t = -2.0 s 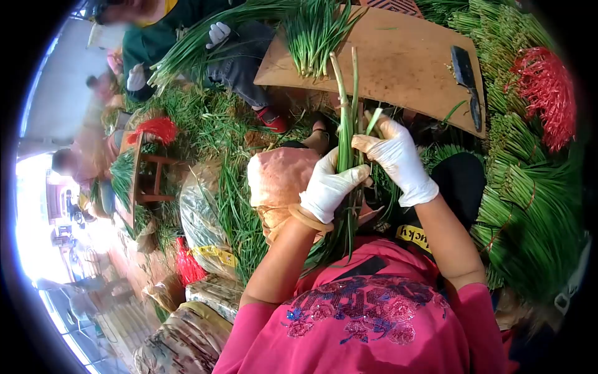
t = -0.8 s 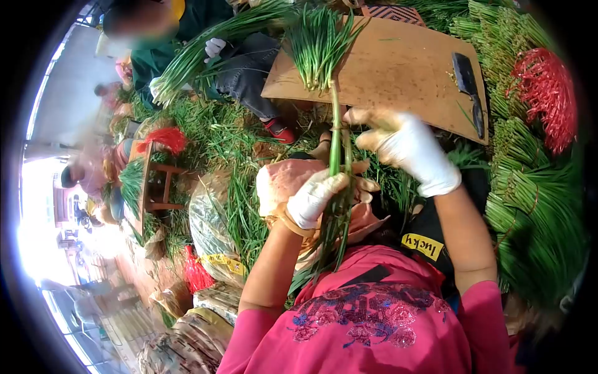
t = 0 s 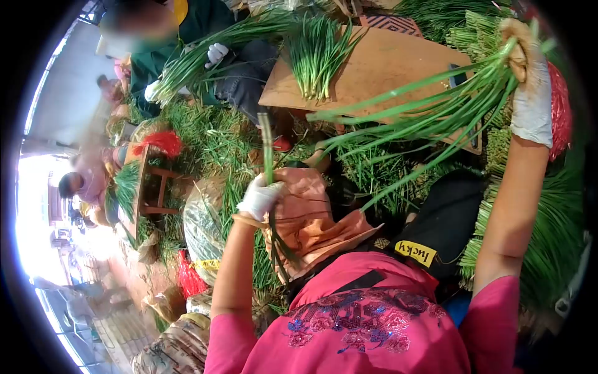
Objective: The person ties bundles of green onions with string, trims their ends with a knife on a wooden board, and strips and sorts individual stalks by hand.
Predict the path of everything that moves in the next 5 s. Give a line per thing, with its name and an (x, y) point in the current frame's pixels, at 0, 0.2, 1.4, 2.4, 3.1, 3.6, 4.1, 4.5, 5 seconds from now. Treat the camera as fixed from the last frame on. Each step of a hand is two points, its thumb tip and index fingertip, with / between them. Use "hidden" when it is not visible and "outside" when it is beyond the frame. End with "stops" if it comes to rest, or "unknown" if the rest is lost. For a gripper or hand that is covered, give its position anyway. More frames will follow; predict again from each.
small bunch of green onions: (444, 98) (437, 126) (400, 181) (388, 156) (431, 128) (398, 193) (393, 153) (368, 138) (275, 133)
left hand: (284, 186)/(287, 180) (296, 146)/(302, 132) (328, 168)/(350, 182) (298, 229)/(316, 251) (264, 150)/(271, 136) (339, 100)/(335, 103) (406, 124)/(384, 67) (394, 127)/(386, 94) (285, 120)/(288, 111)
right hand: (522, 35)/(505, 29) (418, 49)/(413, 58) (353, 128)/(348, 115) (408, 72)/(398, 74) (428, 71)/(425, 86) (371, 177)/(374, 181) (366, 77)/(366, 88) (341, 66)/(342, 81) (355, 161)/(357, 163)

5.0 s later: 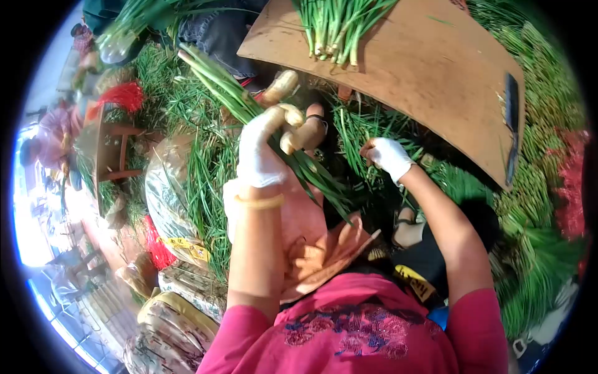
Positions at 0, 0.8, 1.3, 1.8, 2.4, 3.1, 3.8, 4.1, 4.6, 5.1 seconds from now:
small bunch of green onions: (262, 126) (300, 121) (291, 133) (296, 124) (382, 204) (394, 230) (383, 212) (390, 204) (379, 235) (399, 235)
left hand: (282, 108)/(288, 84) (330, 122)/(335, 103) (313, 117)/(325, 118) (319, 107)/(330, 99) (410, 254)/(420, 202) (410, 266)/(419, 235) (404, 255)/(412, 206) (411, 239)/(414, 200) (398, 282)/(417, 240) (408, 278)/(419, 248)
right hand: (364, 153)/(365, 154) (354, 135)/(359, 139) (401, 148)/(397, 154) (408, 149)/(410, 153) (431, 219)/(426, 207) (426, 266)/(445, 247) (427, 265)/(440, 254) (389, 323)/(389, 319) (534, 174)/(525, 169) (435, 245)/(427, 222)

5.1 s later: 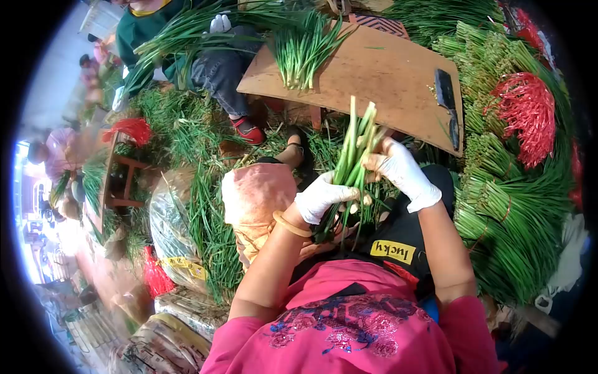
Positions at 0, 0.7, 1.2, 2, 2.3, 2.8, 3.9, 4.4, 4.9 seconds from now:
small bunch of green onions: (349, 173) (447, 18) (416, 46) (370, 92) stops
left hand: (361, 194)/(368, 181) (350, 183)/(359, 180) (333, 185)/(346, 168) (217, 289)/(214, 284) (211, 227)/(209, 220) (192, 198)/(174, 203) (206, 201)/(197, 192) (234, 312)/(238, 309) (213, 293)/(217, 283)

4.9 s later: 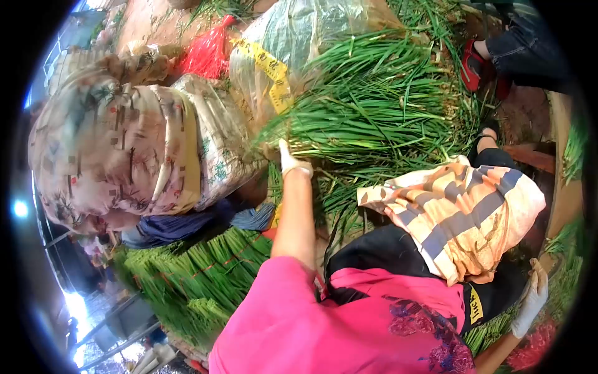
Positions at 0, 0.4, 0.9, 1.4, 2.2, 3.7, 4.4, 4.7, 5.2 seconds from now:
large bunch of untrimmed green onions: (346, 140) (342, 141) (312, 129) (316, 128) (346, 116) (419, 94) (567, 115) (573, 132) (556, 290)
left hand: (279, 138)/(293, 132) (276, 137)/(292, 133) (279, 126)/(301, 130) (297, 172)/(304, 164) (353, 120)/(367, 117) (333, 94)/(356, 98) (354, 124)/(347, 116) (299, 83)/(293, 64) unknown
right hand: (537, 271)/(537, 260) (534, 203)/(531, 186) (332, 141)/(314, 101) (338, 122)/(338, 110) (365, 136)/(362, 107) (419, 91)/(424, 80) unknown

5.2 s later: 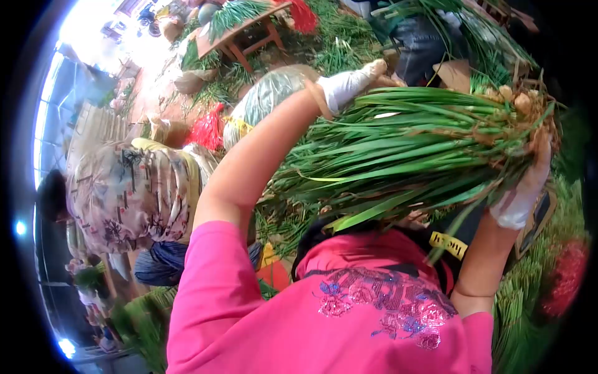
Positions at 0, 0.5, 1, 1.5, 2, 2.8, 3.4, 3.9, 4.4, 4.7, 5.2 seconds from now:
large bunch of untrimmed green onions: (416, 145) (441, 141) (445, 102) (386, 128) (426, 105) (411, 159) (393, 169) (394, 187) (383, 202) (407, 168) (378, 170)
left hand: (386, 62)/(401, 90) (404, 176)/(408, 144) (420, 177)/(422, 160) (360, 148)/(359, 153) (410, 120)/(407, 123) (344, 190)/(342, 189) (333, 189)/(342, 169) (335, 177)/(370, 163) (320, 196)/(340, 177) (334, 194)/(338, 177) (334, 216)/(338, 204)
right hand: (544, 134)/(524, 108) (499, 106)/(489, 100) (495, 43)/(485, 39) (457, 139)/(464, 132) (322, 226)/(320, 222) (394, 195)/(398, 170) (432, 157)/(450, 136) (454, 151)/(459, 134) (425, 192)/(417, 200) (459, 147)/(446, 149) (450, 170)/(443, 167)

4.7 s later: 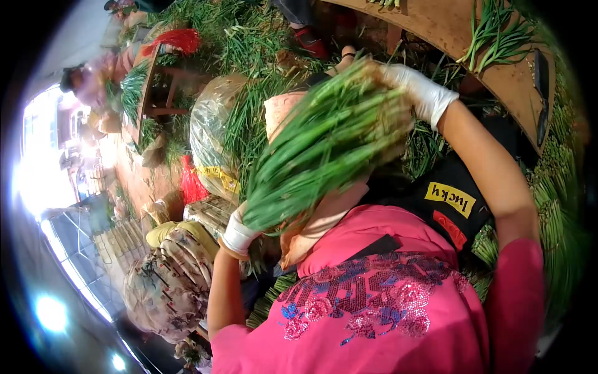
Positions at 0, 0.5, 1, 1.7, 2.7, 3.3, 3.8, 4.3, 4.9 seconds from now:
large bunch of untrimmed green onions: (322, 150) (308, 158) (305, 167) (301, 166) (306, 175) (305, 174) (313, 176) stops
left hand: (272, 221)/(269, 199) (286, 238)/(288, 219) (287, 248)/(288, 222) (287, 238)/(291, 220) (279, 232)/(281, 216) (263, 233)/(263, 213) (254, 223)/(256, 202) stops
right hand: (372, 77)/(360, 91) (388, 107)/(383, 100) (401, 96)/(397, 95) (364, 108)/(357, 114) (338, 122)/(338, 115) (341, 109)/(335, 112) (399, 94)/(395, 91) (381, 109)/(380, 105) (377, 142)/(373, 129)

